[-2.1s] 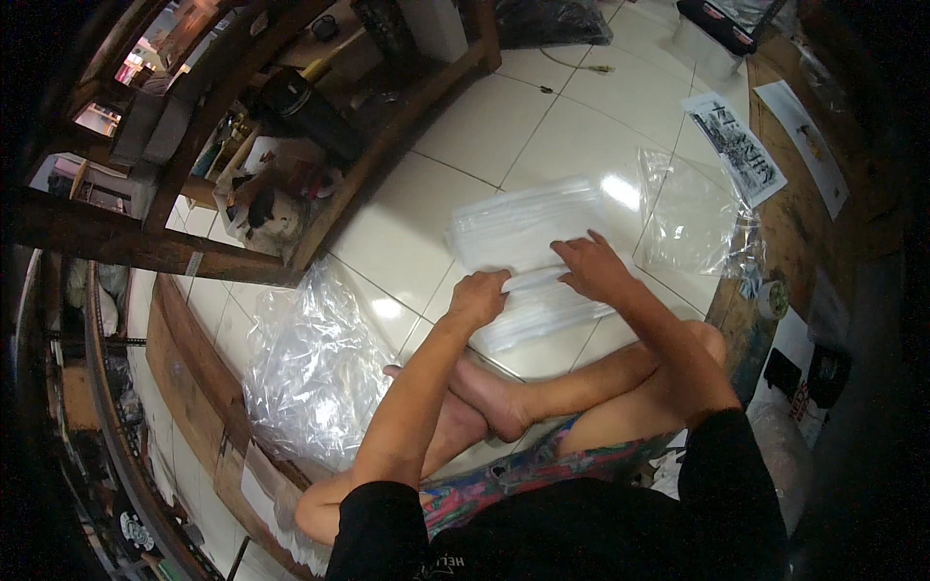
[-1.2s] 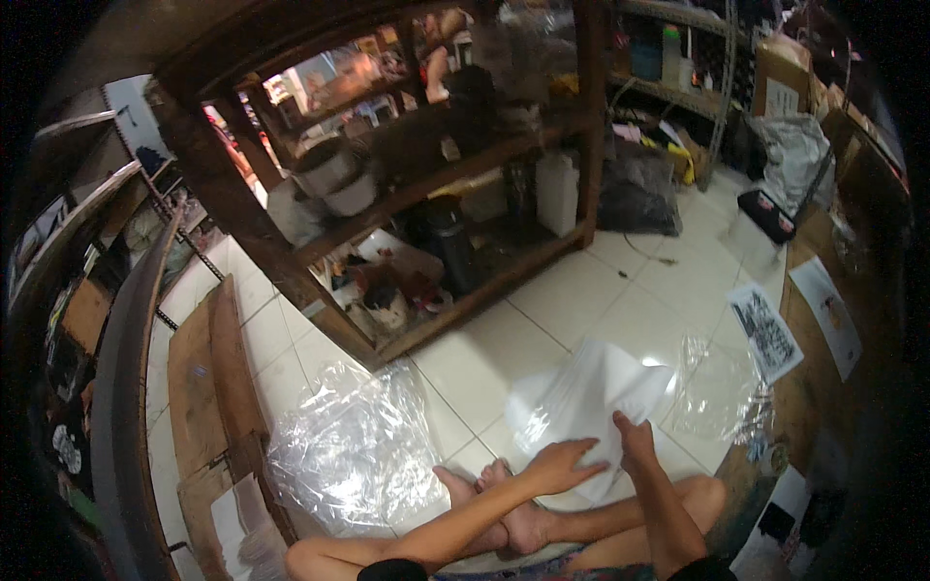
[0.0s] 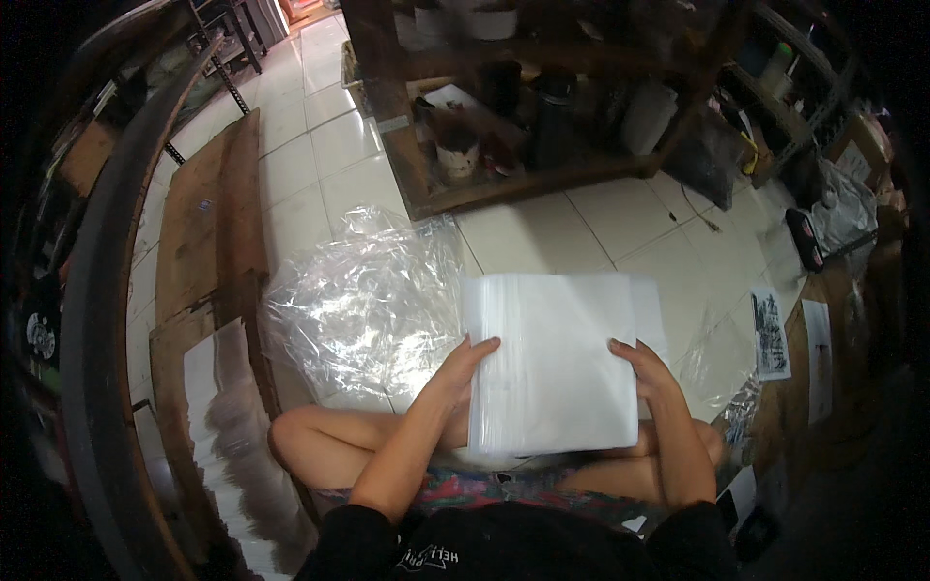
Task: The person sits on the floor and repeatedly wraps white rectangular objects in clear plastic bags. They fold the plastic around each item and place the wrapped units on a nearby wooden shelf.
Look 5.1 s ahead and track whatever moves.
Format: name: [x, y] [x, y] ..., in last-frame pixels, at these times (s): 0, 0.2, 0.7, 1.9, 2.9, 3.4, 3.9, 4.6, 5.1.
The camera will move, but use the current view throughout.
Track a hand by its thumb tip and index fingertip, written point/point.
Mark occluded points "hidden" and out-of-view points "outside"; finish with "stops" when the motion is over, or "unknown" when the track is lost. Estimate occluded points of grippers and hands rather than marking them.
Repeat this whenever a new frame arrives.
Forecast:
stack of white plastic bags: [555, 363] [559, 367] [570, 357] [586, 333] [590, 334] [590, 331] [591, 311] [565, 315] [556, 266]
left hand: [499, 338]/[503, 331] [510, 334]/[511, 329] [549, 333]/[513, 305] [503, 220]/[502, 220] [584, 314]/[566, 296] [576, 328]/[531, 279] [552, 291]/[534, 293] [544, 304]/[523, 285] [519, 287]/[484, 236]
right hand: [609, 343]/[601, 338] [604, 352]/[597, 349] [602, 349]/[605, 339] [621, 343]/[621, 341] [631, 331]/[624, 340] [626, 327]/[620, 334] [630, 309]/[630, 296] [605, 304]/[607, 293] [580, 299]/[585, 286]

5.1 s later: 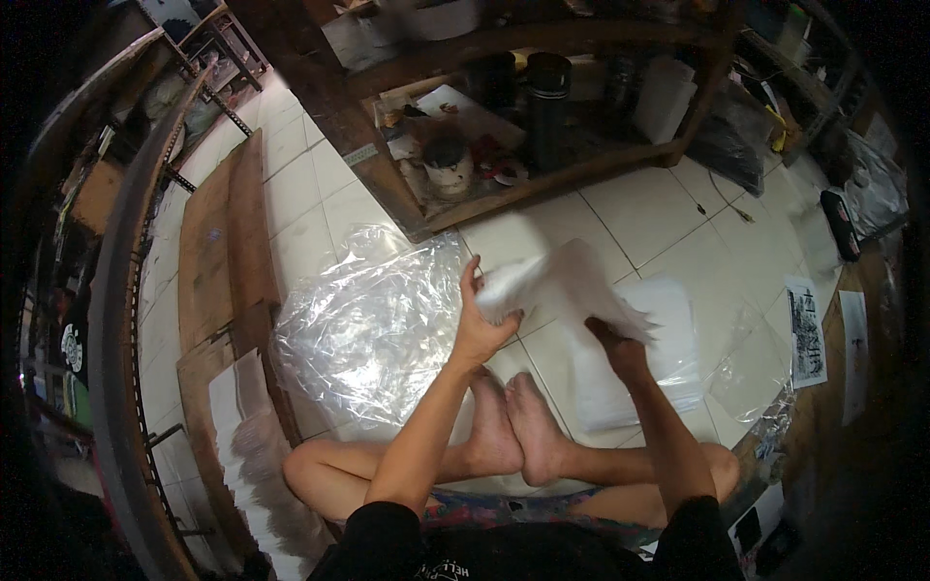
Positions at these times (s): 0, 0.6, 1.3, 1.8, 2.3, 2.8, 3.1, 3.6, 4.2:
stack of white plastic bags: [559, 288] [563, 247] [567, 276] [559, 283] [562, 309] [556, 285] [541, 292] [575, 286] [599, 282]
left hand: [519, 315]/[477, 261] [510, 294]/[493, 263] [516, 314]/[496, 281] [512, 289]/[513, 283] [538, 309]/[503, 289] [533, 299]/[516, 283] [532, 329]/[504, 295] [534, 313]/[513, 299] [543, 314]/[522, 290]
right hand: [588, 322]/[595, 306] [593, 288]/[599, 280] [587, 319]/[596, 305] [605, 311]/[609, 308] [611, 308]/[600, 319] [586, 314]/[587, 317] [574, 333]/[584, 316] [576, 326]/[586, 310] [594, 318]/[599, 312]

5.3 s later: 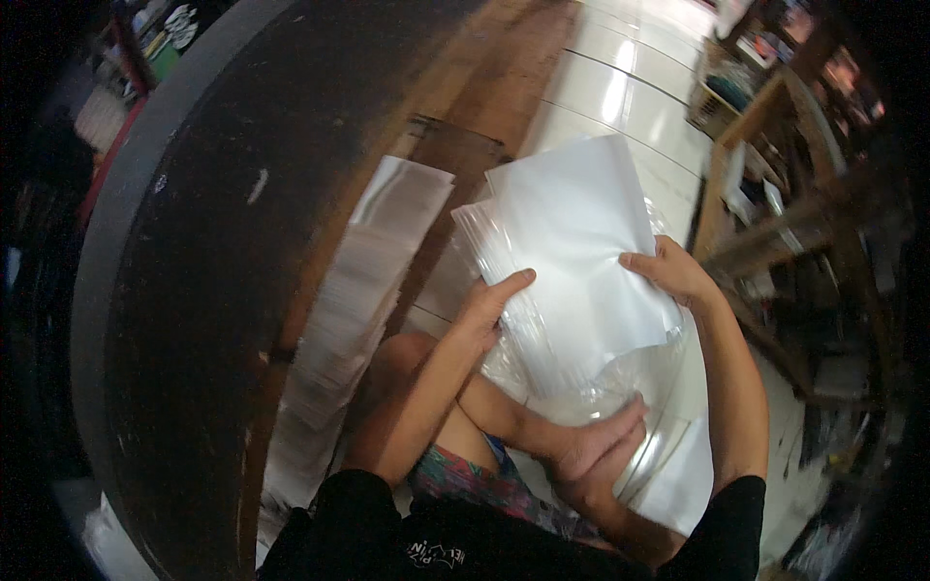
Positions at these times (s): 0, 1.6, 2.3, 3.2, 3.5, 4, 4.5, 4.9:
stack of white plastic bags: [574, 269] [388, 195] [395, 165] stops
left hand: [536, 276]/[531, 269] [368, 201]/[335, 181] [372, 186]/[358, 170] [622, 501]/[664, 478] [625, 498]/[664, 479] [640, 480]/[657, 475] [644, 483]/[683, 469] [642, 477]/[666, 471]
right hand: [627, 260]/[628, 260] [395, 236]/[398, 213] [691, 395]/[701, 382] [638, 518]/[670, 491] [649, 505]/[671, 487] [649, 504]/[676, 484] [658, 500]/[683, 477] [652, 504]/[680, 485]

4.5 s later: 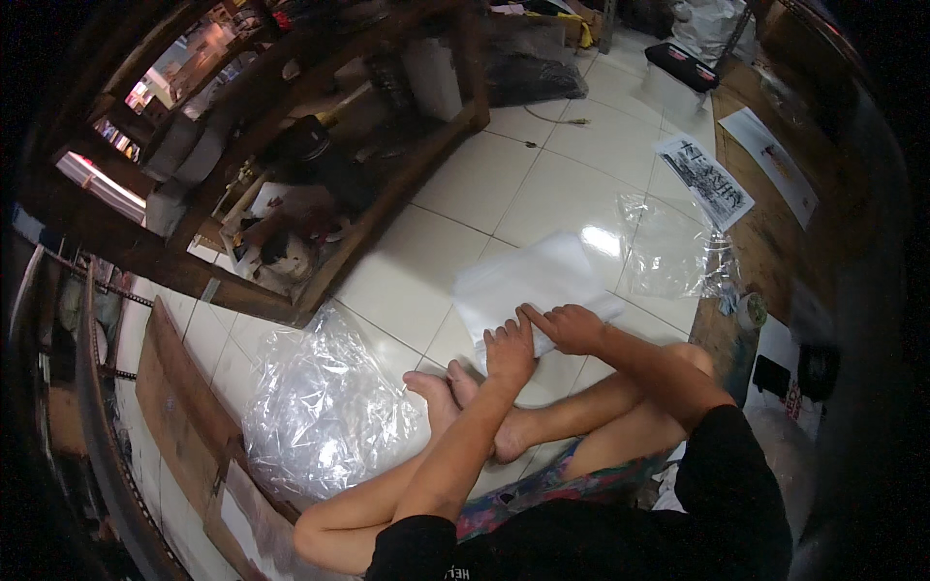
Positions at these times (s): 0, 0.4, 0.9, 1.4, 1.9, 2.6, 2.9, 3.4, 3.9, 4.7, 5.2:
stack of white plastic bags: [532, 290] [541, 291] [543, 293] [537, 294] [536, 296] [542, 289] [527, 291] [522, 296] [506, 284] [526, 304] [540, 317]
left hand: [530, 354]/[518, 309] [525, 354]/[524, 323] [515, 361]/[515, 318] [518, 360]/[520, 317] [519, 357]/[510, 319] [519, 354]/[522, 320] [522, 348]/[524, 318] [540, 322]/[531, 280] [508, 294]/[500, 274] [469, 318]/[472, 307] [517, 316]/[500, 311]
right hand: [555, 336]/[529, 307] [560, 342]/[537, 312] [552, 340]/[527, 310] [555, 339]/[530, 314] [560, 328]/[527, 309] [566, 335]/[557, 321] [566, 335]/[549, 312] [565, 293]/[557, 284] [594, 247]/[611, 198] [579, 291]/[568, 272] [571, 303]/[570, 297]

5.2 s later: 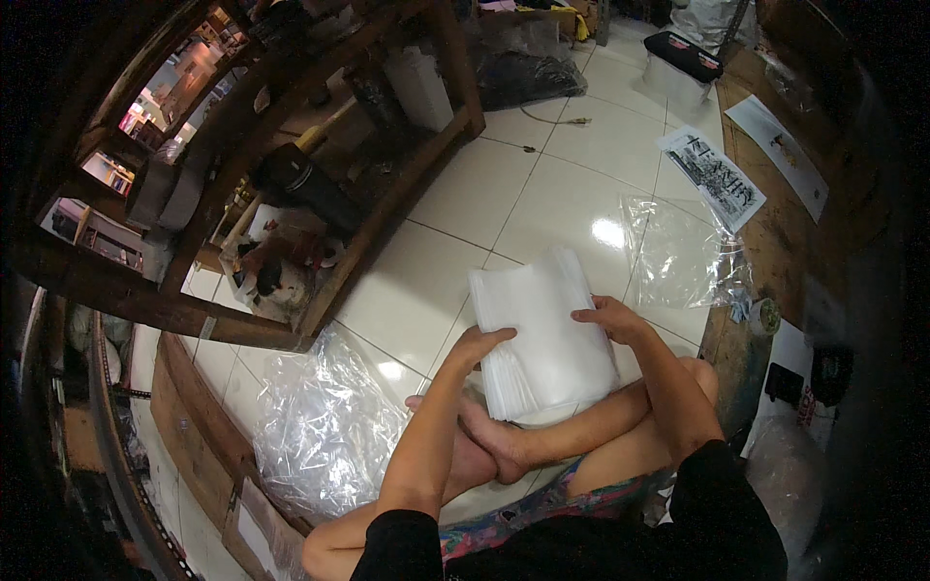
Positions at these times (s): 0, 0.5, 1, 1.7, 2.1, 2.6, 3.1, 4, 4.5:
stack of white plastic bags: [541, 337] [533, 294] [549, 287] [538, 288] [531, 300] [556, 306] [548, 299] [307, 435] [231, 505]
left hand: [519, 334]/[502, 327] [503, 319]/[479, 306] [516, 327]/[493, 306] [517, 337]/[493, 321] [535, 346]/[508, 321] [531, 349]/[498, 315] [531, 342]/[498, 317] [308, 462]/[319, 449] [258, 537]/[259, 529]
right hand: [575, 317]/[575, 309] [573, 303]/[576, 299] [569, 320]/[575, 309] [561, 316]/[567, 313] [562, 327]/[567, 319] [562, 331]/[567, 323] [563, 331]/[569, 318] [296, 383]/[294, 371] [215, 483]/[211, 476]

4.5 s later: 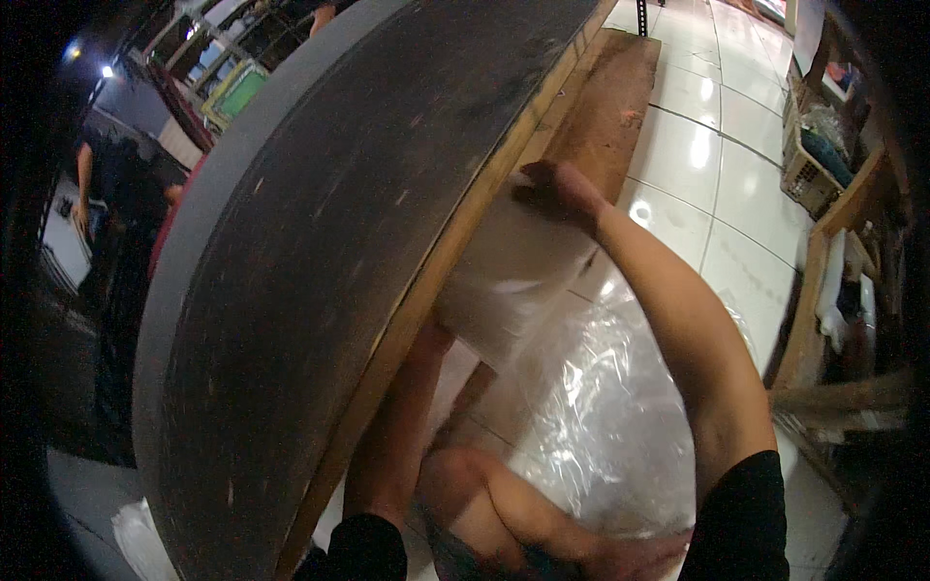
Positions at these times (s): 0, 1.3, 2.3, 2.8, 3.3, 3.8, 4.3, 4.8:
stack of white plastic bags: [509, 269] [471, 259] [493, 267] stops
clear plastic wrapper: hidden hidden hidden hidden [655, 403] [680, 472] [695, 577] outside
left hand: [438, 280]/[447, 271] [444, 281]/[445, 260] [454, 281]/[451, 262] [548, 343]/[551, 317] [618, 434]/[625, 421] [668, 447]/[670, 438] outside [659, 465]/[663, 441]
right hand: [517, 196]/[520, 180] [456, 327]/[462, 295] [637, 485]/[646, 464] outside outside unknown

